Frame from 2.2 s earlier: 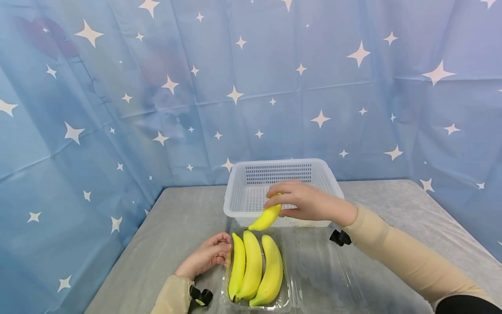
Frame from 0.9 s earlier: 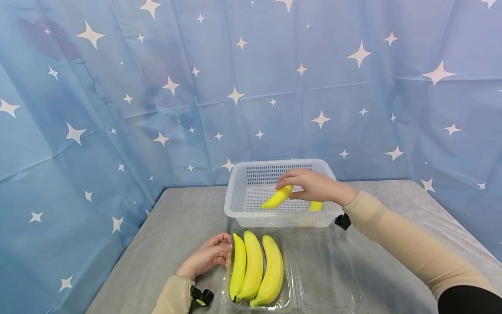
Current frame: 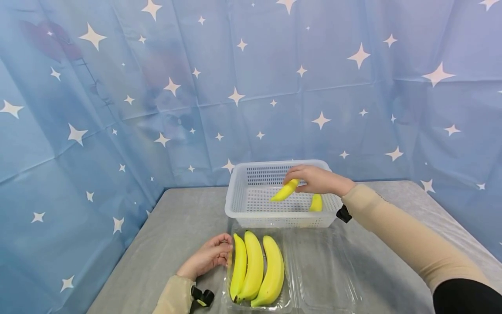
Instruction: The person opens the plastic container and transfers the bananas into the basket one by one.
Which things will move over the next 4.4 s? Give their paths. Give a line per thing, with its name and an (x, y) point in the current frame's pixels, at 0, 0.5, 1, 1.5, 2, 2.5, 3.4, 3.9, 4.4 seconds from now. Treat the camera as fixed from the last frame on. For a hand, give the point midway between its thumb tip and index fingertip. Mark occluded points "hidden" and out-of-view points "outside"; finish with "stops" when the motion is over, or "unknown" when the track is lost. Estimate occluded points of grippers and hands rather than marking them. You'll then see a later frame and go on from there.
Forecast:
yellow banana: (288, 189) (290, 189) (291, 186) (296, 191) (296, 202) (295, 206) (290, 209) stops
right hand: (296, 190) (298, 188) (298, 186) (304, 192) (303, 204) (297, 209) stops

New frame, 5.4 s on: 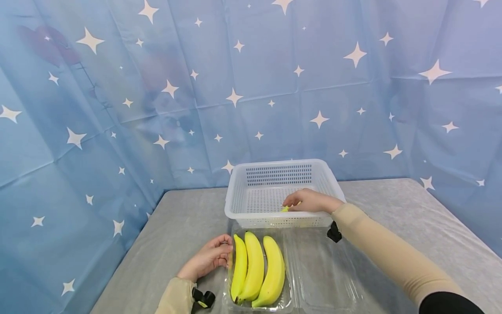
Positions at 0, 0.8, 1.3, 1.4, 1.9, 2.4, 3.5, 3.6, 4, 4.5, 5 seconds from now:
right hand: (292, 209) (285, 209) (278, 240) (277, 247) (275, 271) (277, 280) (281, 283) (282, 282) (281, 283) stops

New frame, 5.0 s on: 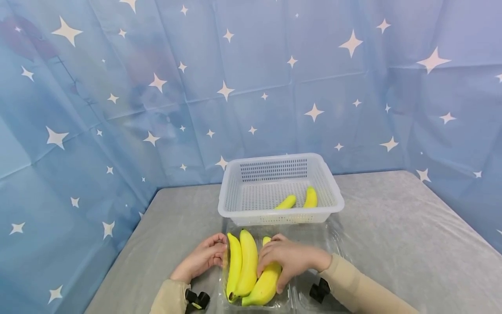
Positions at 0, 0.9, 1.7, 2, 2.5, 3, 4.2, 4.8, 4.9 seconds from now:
yellow banana: (270, 276) (264, 264) stops
right hand: (274, 286) (266, 273) (264, 268) (264, 269) (264, 269) (264, 271) (264, 269) stops

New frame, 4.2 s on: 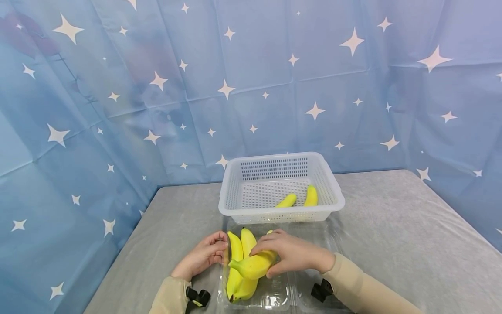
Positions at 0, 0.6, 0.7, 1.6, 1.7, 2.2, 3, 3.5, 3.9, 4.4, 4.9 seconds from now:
yellow banana: (262, 261) (263, 259) (263, 259) (264, 256) (264, 256) (266, 251) (267, 248) (266, 246) (266, 242) (266, 236) (265, 229)
right hand: (265, 267) (266, 265) (266, 265) (269, 261) (269, 260) (271, 256) (272, 253) (271, 253) (270, 246) (269, 242) (268, 235)

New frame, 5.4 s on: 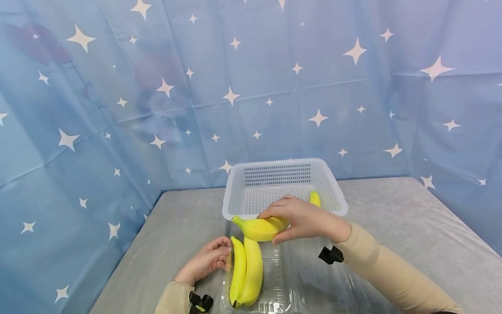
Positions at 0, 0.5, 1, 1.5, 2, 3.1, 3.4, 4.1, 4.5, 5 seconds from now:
yellow banana: (267, 228) (268, 223) (270, 216) (271, 211) (269, 205) (271, 200) (272, 198) (275, 192) stops
right hand: (271, 234) (271, 229) (275, 223) (275, 218) (274, 210) (276, 205) (277, 203) (280, 196) stops

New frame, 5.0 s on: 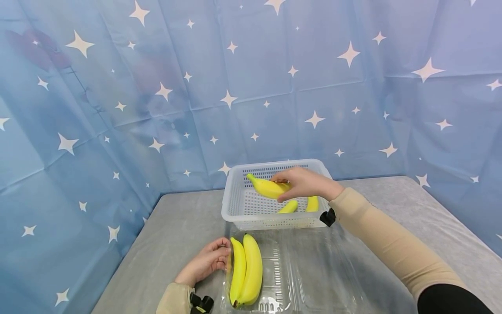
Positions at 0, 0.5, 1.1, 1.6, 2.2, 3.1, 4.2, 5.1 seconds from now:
yellow banana: (274, 189) (275, 188) (277, 184) (278, 180) (279, 179) (280, 181) (284, 181) (284, 181)
right hand: (280, 194) (279, 191) (282, 187) (282, 183) (282, 181) (283, 183) (285, 182) (287, 183)

